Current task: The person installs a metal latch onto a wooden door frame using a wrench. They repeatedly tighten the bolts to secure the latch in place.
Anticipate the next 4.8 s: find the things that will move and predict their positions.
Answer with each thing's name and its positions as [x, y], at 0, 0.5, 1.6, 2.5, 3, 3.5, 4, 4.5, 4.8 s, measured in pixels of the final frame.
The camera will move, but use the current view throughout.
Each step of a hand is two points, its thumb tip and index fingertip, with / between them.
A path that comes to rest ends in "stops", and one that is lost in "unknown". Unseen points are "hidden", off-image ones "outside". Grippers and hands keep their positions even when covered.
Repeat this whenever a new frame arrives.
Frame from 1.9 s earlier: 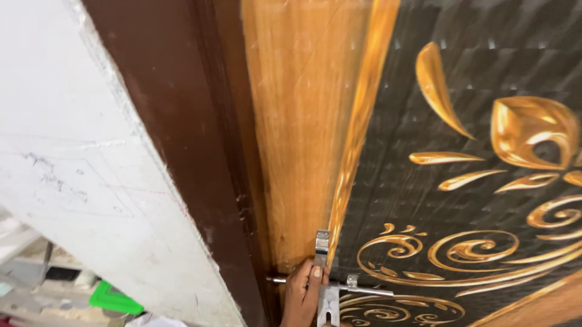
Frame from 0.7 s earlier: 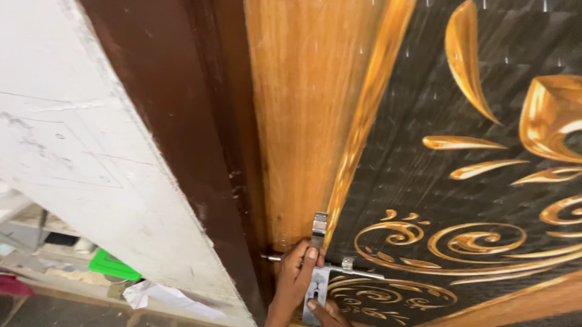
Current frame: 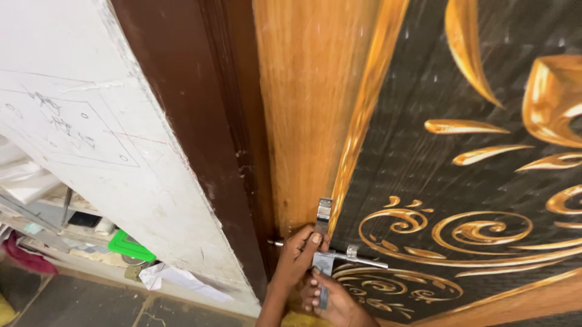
wooden door with black and gold floral panel: [447, 159] [447, 159] [455, 157] [452, 156] [450, 153] [451, 154] [449, 123] [473, 107] [482, 95]
steel sliding bolt latch with hasp: [324, 260] [327, 258] [338, 255] [334, 256] [331, 255] [336, 248] [353, 219] [369, 200] [378, 188]
left hand: [319, 233]/[326, 240] [318, 233]/[325, 238] [323, 231]/[330, 236] [324, 231]/[330, 238] [318, 232]/[326, 237] [324, 221]/[330, 226] [343, 176]/[346, 184] [361, 149]/[363, 160] [373, 133]/[376, 144]
right hand: [314, 269]/[315, 282] [318, 270]/[313, 279] [336, 268]/[342, 267] [334, 281]/[334, 279] [330, 283]/[335, 281] [332, 271]/[334, 266] [344, 239]/[346, 234] [358, 215]/[359, 209] [366, 201]/[368, 197]

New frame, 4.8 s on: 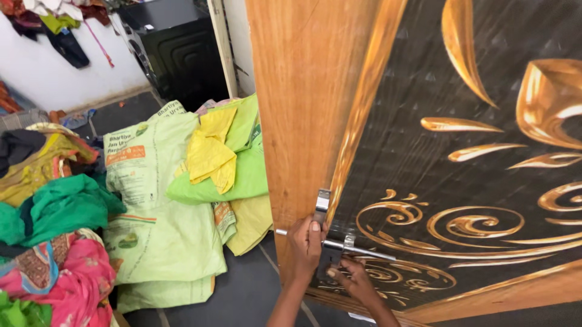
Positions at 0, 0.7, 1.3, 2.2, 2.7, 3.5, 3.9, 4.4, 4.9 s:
wooden door with black and gold floral panel: [444, 156] [444, 177] [472, 172] [506, 192] [498, 190] [488, 172] [482, 173] [464, 185] [466, 186]
steel sliding bolt latch with hasp: [334, 248] [332, 238] [351, 221] [359, 218] [356, 216] [356, 208] [353, 211] [341, 222] [342, 230]
left hand: [316, 221]/[323, 229] [316, 198]/[319, 208] [337, 175]/[339, 185] [350, 171]/[351, 180] [347, 169]/[348, 180] [349, 168]/[350, 178] [345, 171]/[347, 181] [330, 182]/[333, 192] [328, 192]/[333, 200]
right hand: [328, 273]/[327, 265] [325, 260]/[326, 248] [340, 239]/[341, 232] [346, 228]/[350, 224] [343, 227]/[345, 224] [339, 226]/[340, 227] [337, 228]/[339, 227] [328, 245]/[329, 236] [328, 253]/[328, 242]

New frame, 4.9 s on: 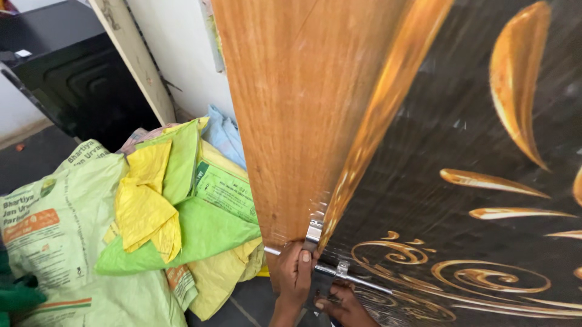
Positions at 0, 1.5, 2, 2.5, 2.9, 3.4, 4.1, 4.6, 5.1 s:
wooden door with black and gold floral panel: [455, 207] [438, 217] [417, 213] [403, 211] [419, 236] [467, 307] outside outside outside
steel sliding bolt latch with hasp: [326, 273] [319, 309] [316, 305] [308, 313] outside outside outside outside outside
left hand: [306, 250]/[314, 256] outside [297, 324]/[306, 322] outside outside outside outside outside outside
right hand: [318, 307]/[314, 291] outside outside outside outside outside outside outside outside

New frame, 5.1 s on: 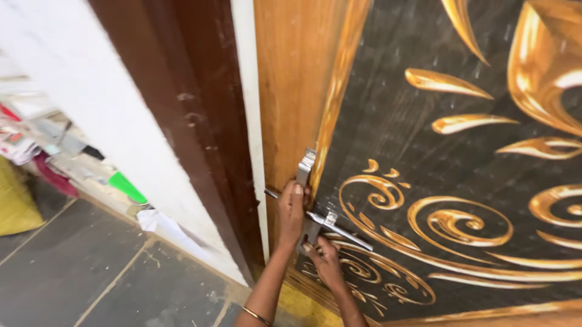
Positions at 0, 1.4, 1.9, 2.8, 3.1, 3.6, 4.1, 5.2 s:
wooden door with black and gold floral panel: [430, 129] [432, 134] [432, 134] [432, 134] [432, 134] [432, 134] [432, 134] [448, 141]
left hand: [298, 186]/[307, 194] [297, 188]/[304, 195] [298, 187]/[303, 195] [303, 190]/[305, 194] [308, 194]/[307, 197] [308, 191]/[309, 196] [307, 195]/[309, 198] [307, 184]/[309, 199]
right hand: [305, 247]/[307, 243] [300, 250]/[289, 254] [296, 251]/[287, 261] [294, 247]/[285, 255] [286, 246]/[274, 257] [286, 227]/[279, 232] [294, 232]/[289, 238] [308, 236]/[317, 238]

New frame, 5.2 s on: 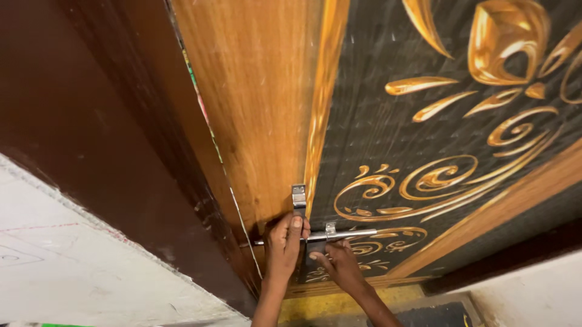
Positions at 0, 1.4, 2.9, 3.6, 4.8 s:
wooden door with black and gold floral panel: [409, 123] [392, 121] [421, 79] [433, 87] [459, 94]
steel sliding bolt latch with hasp: [316, 240] [311, 241] [333, 173] [343, 163] [362, 157]
left hand: [298, 218]/[306, 229] [298, 221]/[305, 228] [321, 135]/[322, 144] [338, 113]/[338, 123] [357, 112]/[355, 119]
right hand: [313, 258]/[320, 254] [313, 263]/[311, 258] [324, 186]/[325, 185] [332, 172]/[337, 167] [349, 163]/[354, 165]

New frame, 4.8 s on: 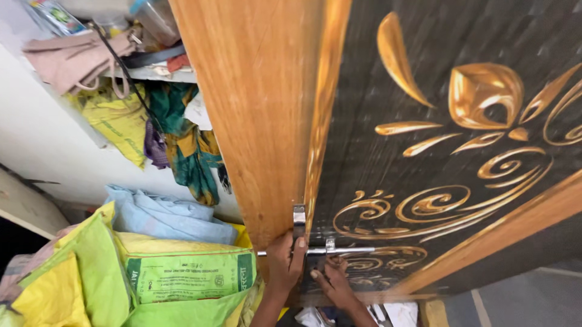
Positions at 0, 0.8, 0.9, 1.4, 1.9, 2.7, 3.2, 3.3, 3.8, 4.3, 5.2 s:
wooden door with black and gold floral panel: [402, 154] [414, 163] [412, 162] [410, 161] [410, 163] [382, 170] [377, 161] [378, 159] [378, 159] [366, 160] [358, 188]
steel sliding bolt latch with hasp: [316, 254] [319, 260] [318, 260] [317, 260] [317, 261] [306, 269] [309, 264] [310, 265] [312, 277] [311, 298] outside
left hand: [301, 239]/[302, 245] [305, 243]/[307, 246] [305, 243]/[306, 246] [303, 242]/[306, 246] [303, 243]/[305, 246] [290, 251]/[291, 253] [293, 249]/[292, 249] [293, 250]/[293, 249] [299, 269]/[300, 270] [305, 304]/[306, 304] outside
right hand: [313, 275]/[316, 270] [316, 278]/[315, 271] [315, 277]/[314, 270] [314, 277]/[312, 273] [313, 279]/[312, 274] [307, 293]/[310, 287] [309, 290]/[302, 280] [308, 291]/[302, 282] [315, 305]/[311, 300] outside/[322, 324] outside

